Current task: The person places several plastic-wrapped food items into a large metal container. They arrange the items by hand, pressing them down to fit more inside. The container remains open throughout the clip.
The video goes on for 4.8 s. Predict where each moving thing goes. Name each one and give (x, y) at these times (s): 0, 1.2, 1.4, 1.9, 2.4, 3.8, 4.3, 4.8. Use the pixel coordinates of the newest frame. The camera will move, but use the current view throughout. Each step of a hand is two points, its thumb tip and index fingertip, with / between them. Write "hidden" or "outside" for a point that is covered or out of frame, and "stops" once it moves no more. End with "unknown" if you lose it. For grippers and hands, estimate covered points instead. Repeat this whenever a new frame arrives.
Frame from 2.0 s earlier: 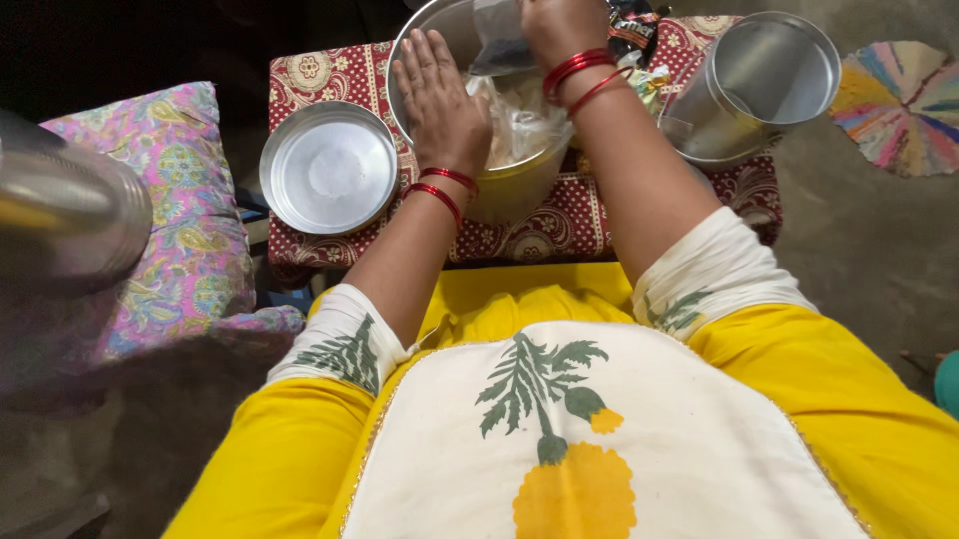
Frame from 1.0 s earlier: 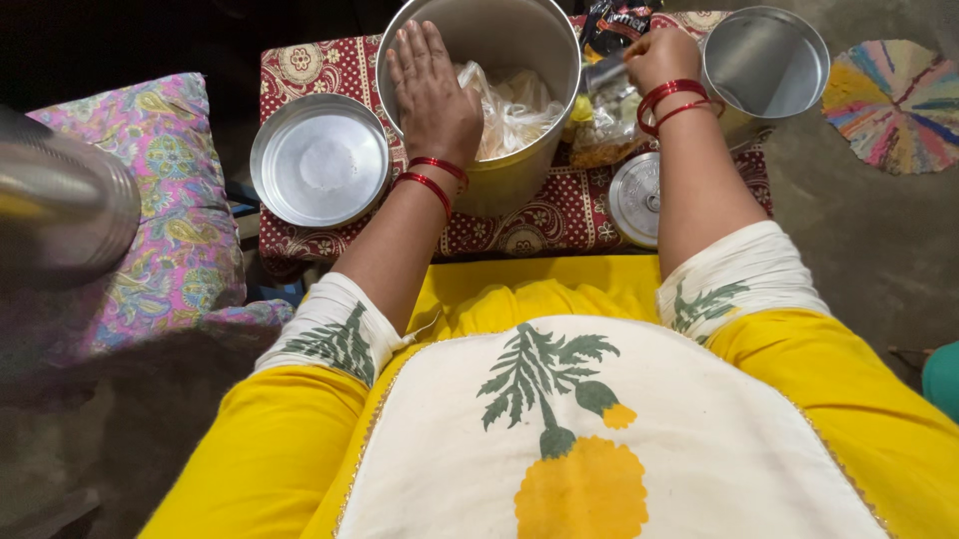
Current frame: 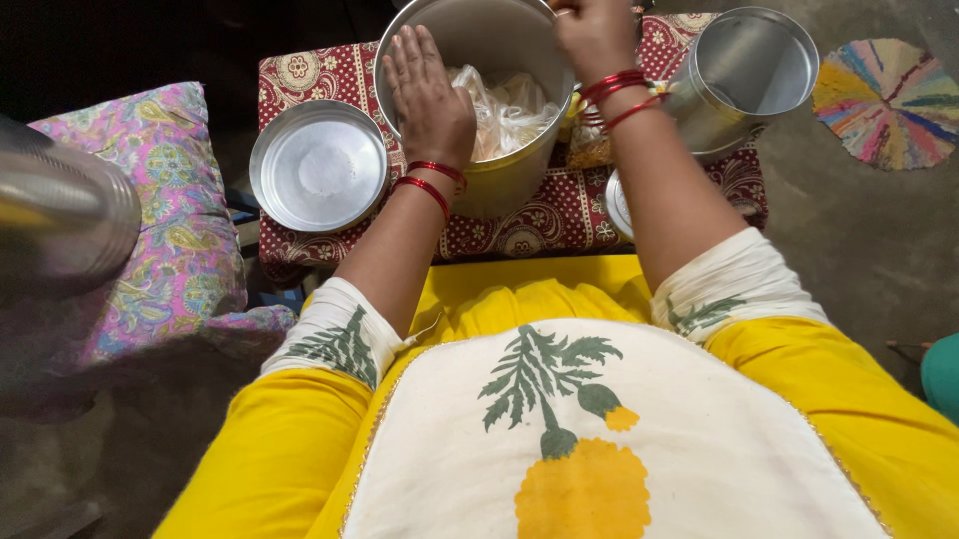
knotted plastic bag of tan snacks: (506, 111) (473, 101) (506, 88) (563, 66) (614, 46) (626, 73) (626, 73) (597, 67)
right hand: (561, 11)/(550, 10) (458, 72)/(465, 74) unknown

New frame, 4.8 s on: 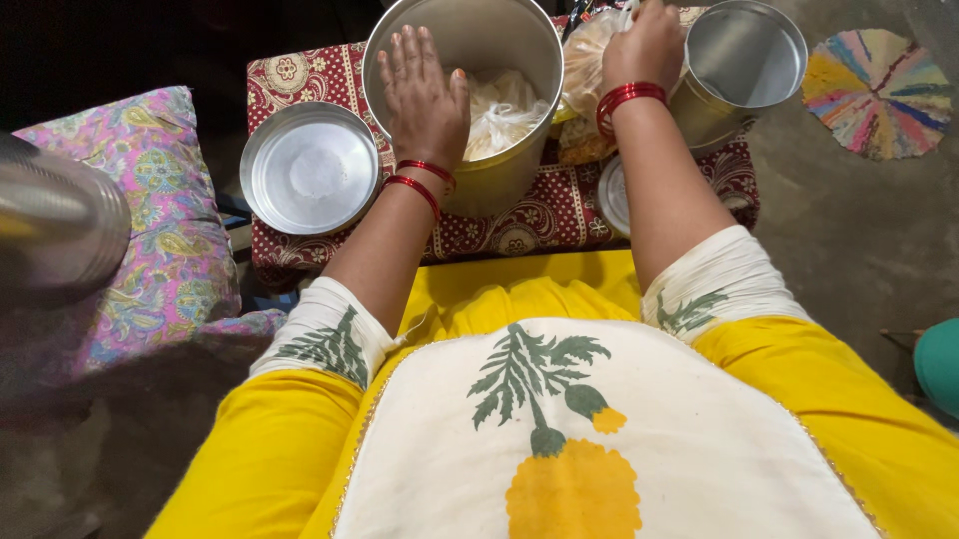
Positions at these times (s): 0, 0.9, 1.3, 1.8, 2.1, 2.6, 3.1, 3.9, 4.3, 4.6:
knotted plastic bag of tan snacks: (596, 60) (585, 29) (531, 32) (453, 37) (475, 80) (471, 95) (460, 110) stops
left hand: (454, 70)/(419, 27) (455, 72)/(419, 28) (454, 71)/(422, 34) (423, 72)/(391, 31) (450, 76)/(423, 38) (446, 78)/(436, 42) (443, 77)/(431, 69) (458, 79)/(444, 66) (447, 80)/(442, 80) (445, 75)/(433, 62)
right hand: (634, 30)/(635, 22) outside unknown

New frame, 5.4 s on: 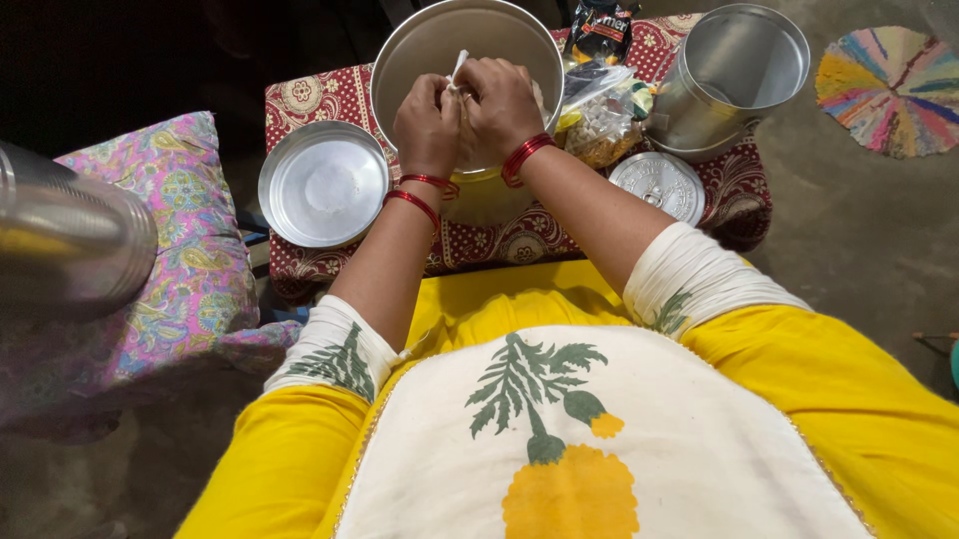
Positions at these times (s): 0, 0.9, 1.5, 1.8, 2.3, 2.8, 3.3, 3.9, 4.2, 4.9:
knotted plastic bag of tan snacks: (468, 126) (467, 138) (468, 140) (463, 140) (469, 141) (458, 133) (473, 138) (472, 140) (470, 139) (471, 69)
left hand: (451, 88)/(447, 90) (445, 94)/(446, 94) (446, 98)/(445, 98) (446, 99)/(445, 98) (449, 101)/(444, 109) (446, 99)/(438, 106) (456, 96)/(452, 100) (457, 107)/(454, 102) (447, 102)/(446, 99) (428, 101)/(417, 53)
right hand: (461, 90)/(464, 87) (455, 97)/(457, 89) (455, 105)/(462, 101) (458, 109)/(460, 100) (451, 115)/(458, 100) (457, 115)/(455, 98) (470, 98)/(469, 95) (462, 104)/(472, 99) (469, 105)/(469, 90) (508, 38)/(500, 21)

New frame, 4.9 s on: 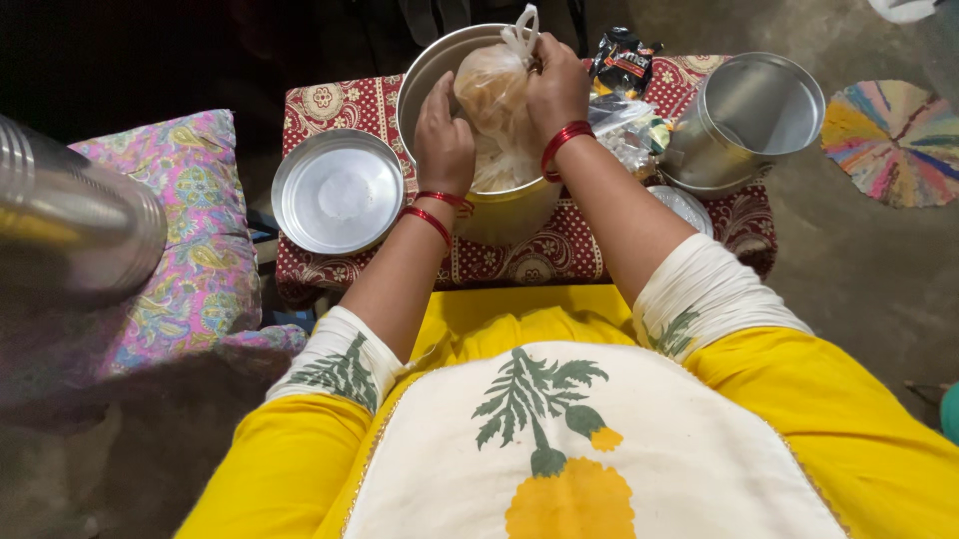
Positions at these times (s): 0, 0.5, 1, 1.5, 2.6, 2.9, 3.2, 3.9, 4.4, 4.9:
knotted plastic bag of tan snacks: (496, 90) (495, 111) (500, 116) (499, 137) (489, 129) (497, 128) (509, 123) (510, 119) (514, 124) (518, 121)
large metal container: (491, 130) (504, 135) (514, 147) (512, 149) (494, 137) stops
left hand: (453, 118)/(445, 71) (452, 125)/(437, 82) (469, 158)/(447, 108) (498, 172)/(466, 119) (499, 139)/(468, 90) (499, 138)/(469, 89) (513, 137)/(490, 83) (516, 145)/(490, 89) (515, 144)/(490, 85) (519, 148)/(498, 88)
right hand: (535, 63)/(529, 47) (543, 83)/(540, 71) (553, 102)/(554, 91) (530, 125)/(531, 113) (506, 134)/(515, 95) (513, 131)/(515, 86) (523, 132)/(534, 89) (529, 134)/(540, 92) (559, 134)/(569, 95) (556, 138)/(566, 102)

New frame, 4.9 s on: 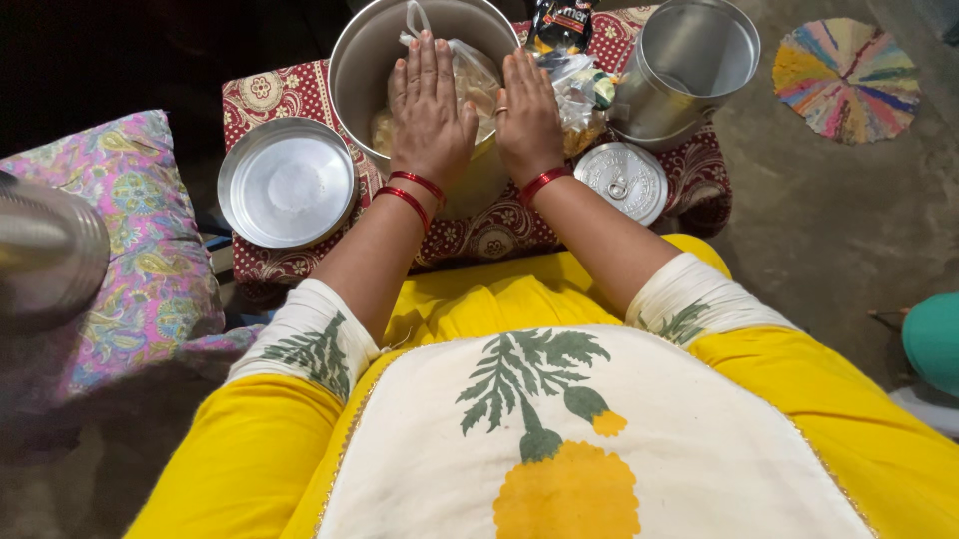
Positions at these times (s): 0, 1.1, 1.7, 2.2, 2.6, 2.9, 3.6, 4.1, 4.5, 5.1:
knotted plastic bag of tan snacks: (465, 81) (427, 85) stops
left hand: (465, 103)/(437, 43) (607, 84)/(602, 19) (598, 90)/(594, 27) (595, 93)/(588, 31) (597, 92)/(590, 26) (593, 81)/(586, 13) stops
right hand: (503, 93)/(509, 55) (627, 88)/(641, 60) (609, 99)/(603, 77) (587, 100)/(586, 86) (580, 103)/(596, 92) (609, 102)/(605, 105) (610, 127)/(606, 128) (584, 126)/(584, 139) (579, 134)/(576, 138) (589, 133)/(587, 136)

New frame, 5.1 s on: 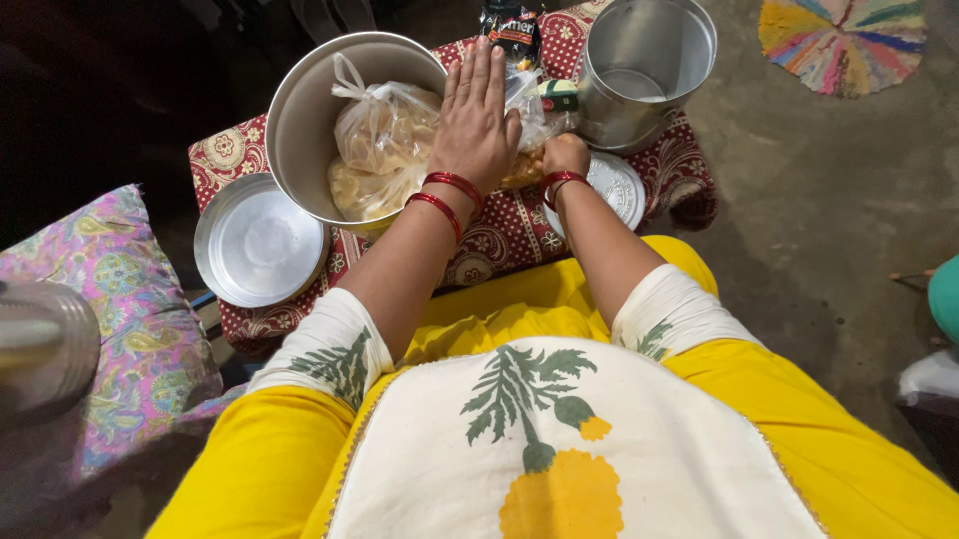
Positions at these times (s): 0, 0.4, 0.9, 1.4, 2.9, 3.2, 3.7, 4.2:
small clear bag of orange snacks: (529, 150) (546, 140) (554, 117) (476, 65) (424, 167) (423, 155) (431, 146) (431, 146)
left hand: (513, 110)/(494, 47) (512, 109)/(491, 48) (504, 106)/(481, 48) (420, 122)/(380, 68) (410, 159)/(387, 117) (415, 153)/(391, 110) (418, 152)/(393, 102) (417, 155)/(390, 100)
right hand: (545, 146)/(543, 150) (565, 130)/(560, 140) (576, 100)/(574, 110) (519, 17)/(516, 41) (421, 145)/(424, 151) (433, 161)/(432, 168) (505, 88)/(500, 85) (534, 115)/(529, 112)

